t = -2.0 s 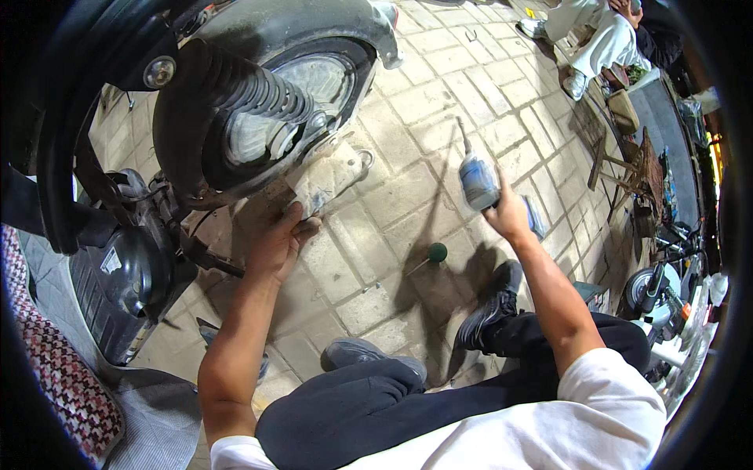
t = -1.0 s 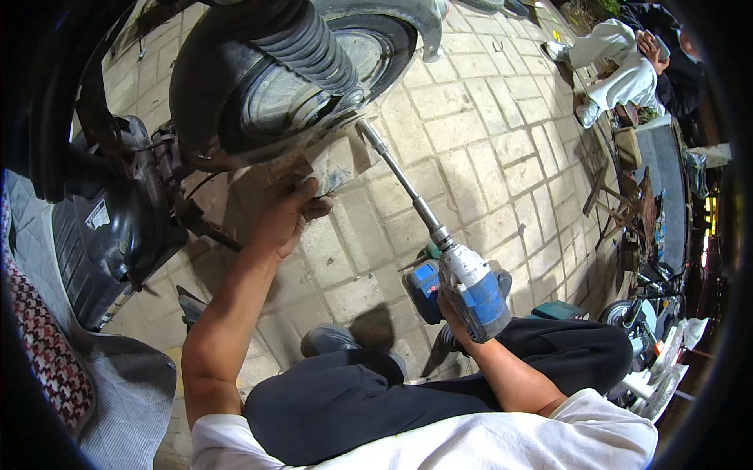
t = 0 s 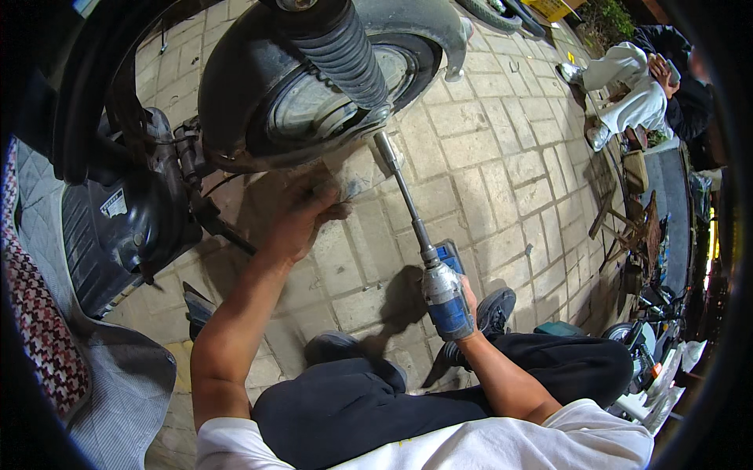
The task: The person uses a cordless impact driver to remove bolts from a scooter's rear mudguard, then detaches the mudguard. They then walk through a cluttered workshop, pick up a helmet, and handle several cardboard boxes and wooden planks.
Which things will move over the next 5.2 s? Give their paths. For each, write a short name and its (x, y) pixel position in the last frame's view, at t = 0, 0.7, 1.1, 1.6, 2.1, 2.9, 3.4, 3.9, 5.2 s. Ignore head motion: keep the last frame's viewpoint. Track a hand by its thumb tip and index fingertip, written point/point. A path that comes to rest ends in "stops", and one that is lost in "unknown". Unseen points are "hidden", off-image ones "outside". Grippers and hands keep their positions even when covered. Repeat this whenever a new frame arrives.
blue cordless impact driver: (445, 294) (457, 285) (491, 313) (477, 328) (493, 330) (472, 317) (461, 302) (440, 297) (443, 294)
left hand: (330, 188)/(336, 176) (322, 182)/(328, 176) (242, 279)/(240, 280) (344, 265)/(341, 254) (319, 189)/(323, 183) (362, 149)/(363, 147) (371, 159)/(375, 159) (330, 185)/(328, 170) (328, 182)/(330, 173)
right hand: (446, 280)/(438, 269) (426, 297)/(431, 279) (463, 322)/(465, 313) (453, 331)/(453, 319) (459, 347)/(458, 323) (448, 317)/(450, 312) (435, 304)/(437, 290) (426, 290)/(422, 281) (422, 286)/(424, 285)

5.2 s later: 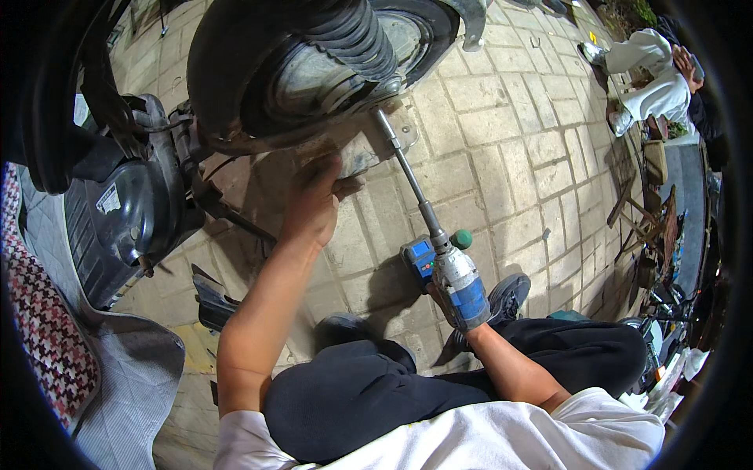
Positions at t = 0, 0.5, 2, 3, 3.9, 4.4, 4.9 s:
blue cordless impact driver: (456, 282) (457, 279) (457, 277) (474, 271) (544, 214) (543, 221) (543, 221)
black ribbed plastic cover: (214, 302) (214, 302) (214, 302) (214, 302) (229, 308) (340, 272) (348, 247)
left hand: (336, 160)/(338, 150) (335, 159)/(338, 151) (421, 182)/(434, 193) (375, 225)/(386, 228) (223, 319)/(226, 307) (336, 276)/(341, 260) (337, 273)/(335, 265)
right hand: (435, 272)/(437, 271) (433, 271)/(434, 268) (444, 271)/(443, 259) (456, 261)/(455, 256) (520, 193)/(519, 185) (417, 240)/(418, 229) (422, 255)/(426, 246)

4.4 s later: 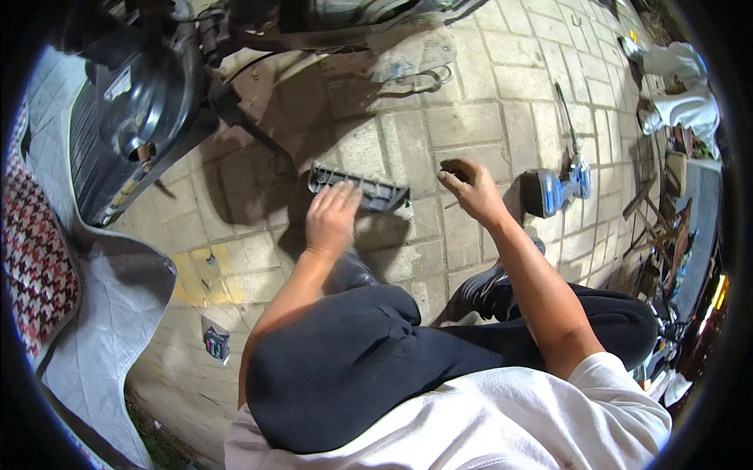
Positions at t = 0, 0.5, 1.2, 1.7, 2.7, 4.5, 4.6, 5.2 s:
screwdriver with green ball handle: (483, 188) (483, 188) (483, 188) (483, 188) (483, 188) (485, 190) (483, 190) (491, 150)
black ribbed plastic cover: (359, 189) (370, 165) (335, 145) (392, 180) (341, 156) (390, 48) stops
left hand: (350, 204)/(357, 188) (351, 201)/(350, 192) (326, 190)/(324, 160) (371, 197)/(376, 195) (341, 195)/(328, 169) (400, 188)/(407, 183) (399, 191)/(406, 185) (379, 169)/(384, 150)
right hand: (441, 176)/(442, 167) (442, 197)/(446, 189) (412, 198)/(412, 195) (457, 179)/(449, 177) (388, 168)/(402, 168) (485, 191)/(487, 176) (485, 195)/(486, 182) (485, 178)/(488, 110)

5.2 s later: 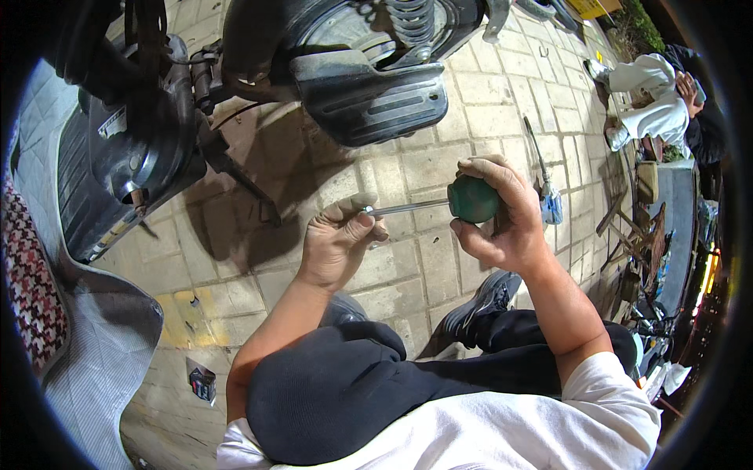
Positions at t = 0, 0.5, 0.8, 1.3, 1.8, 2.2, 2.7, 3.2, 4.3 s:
screwdriver with green ball handle: (468, 200) (469, 212) (463, 219) (459, 200) (527, 126) (528, 89) (510, 72) (491, 68) (459, 58)
small silver screw: (367, 210) (373, 218) (367, 216) (359, 211) (449, 113) (449, 93) (444, 80) (438, 82) hidden
left hand: (364, 218)/(368, 200) (370, 224)/(377, 213) (361, 218)/(371, 213) (362, 217)/(369, 206) (349, 157)/(359, 154) (352, 141)/(344, 123) (343, 142)/(344, 131) (343, 138)/(343, 126) (346, 139)/(348, 131)
right hand: (462, 222)/(465, 162) (468, 233)/(457, 187) (460, 243)/(444, 207) (448, 230)/(449, 165) (528, 139)/(524, 111) (517, 109)/(527, 75) (494, 106)/(504, 62) (480, 98)/(483, 51) (455, 84)/(444, 38)

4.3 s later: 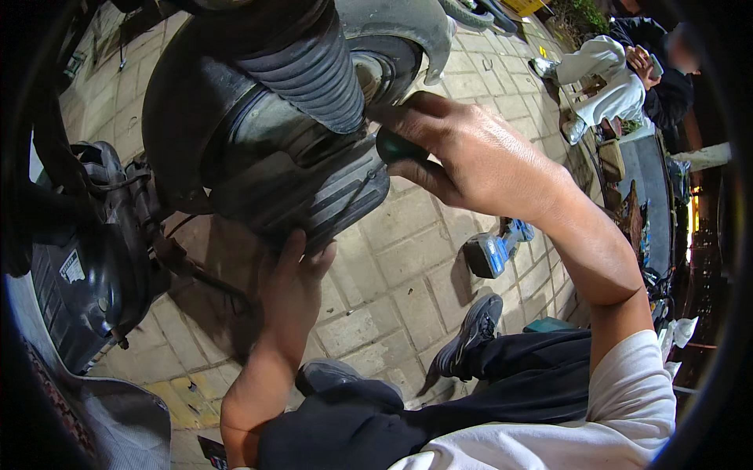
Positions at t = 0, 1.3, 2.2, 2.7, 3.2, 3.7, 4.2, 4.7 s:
screwdriver with green ball handle: (398, 145) (375, 183) (398, 135) (428, 196) (407, 260) (392, 252) (319, 197) (299, 201)
black ribbed plastic cover: (308, 194) (311, 190) (311, 190) (311, 190) (311, 190) (311, 190) (296, 193) (336, 197)
small silver screw: hidden (307, 302) (310, 287) (313, 272) (317, 280) (311, 264) hidden hidden
left hand: (297, 233)/(299, 217) (319, 300)/(316, 294) (368, 308)/(369, 302) (307, 285)/(307, 264) (309, 293)/(312, 274) (314, 271)/(313, 259) (299, 237)/(298, 206) (322, 221)/(306, 194)
right hand: (399, 164)/(380, 109) (384, 164)/(389, 130) (390, 165)/(386, 111) (420, 225)/(422, 147) (411, 292)/(398, 220) (398, 284)/(374, 214) (342, 221)/(311, 175) unknown

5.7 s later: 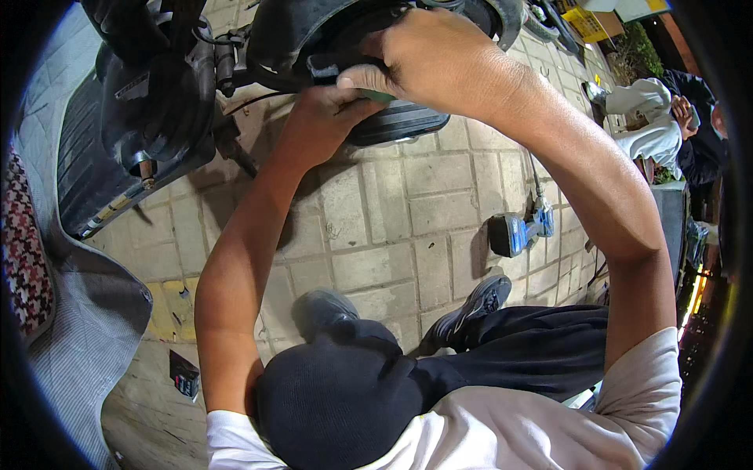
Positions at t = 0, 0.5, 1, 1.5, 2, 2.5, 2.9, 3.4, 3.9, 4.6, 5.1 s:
screwdriver with green ball handle: (374, 93) (382, 85) (377, 88) (376, 91) (395, 96) (392, 99) (384, 86) (373, 103) (377, 100) (373, 99) (411, 65)
black ribbed plastic cover: (391, 117) (391, 117) (391, 117) (391, 117) (372, 112) (369, 112) (372, 110) (389, 121) stops
left hand: (381, 105)/(376, 100) (380, 108)/(379, 101) (379, 103)/(374, 101) (375, 108)/(373, 101) (352, 118)/(355, 110) (351, 118)/(354, 110) (354, 119)/(354, 110) (380, 114)/(370, 97) (386, 118)/(382, 86) (369, 111)/(377, 95) (248, 279)/(243, 274)
right hand: (370, 86)/(372, 59) (380, 90)/(384, 59) (360, 79)/(376, 65) (375, 98)/(362, 66) (406, 112)/(366, 87) (402, 116)/(372, 76) (368, 93)/(367, 57) (370, 95)/(374, 72) (391, 93)/(385, 82) (376, 95)/(357, 82) (440, 89)/(409, 50)

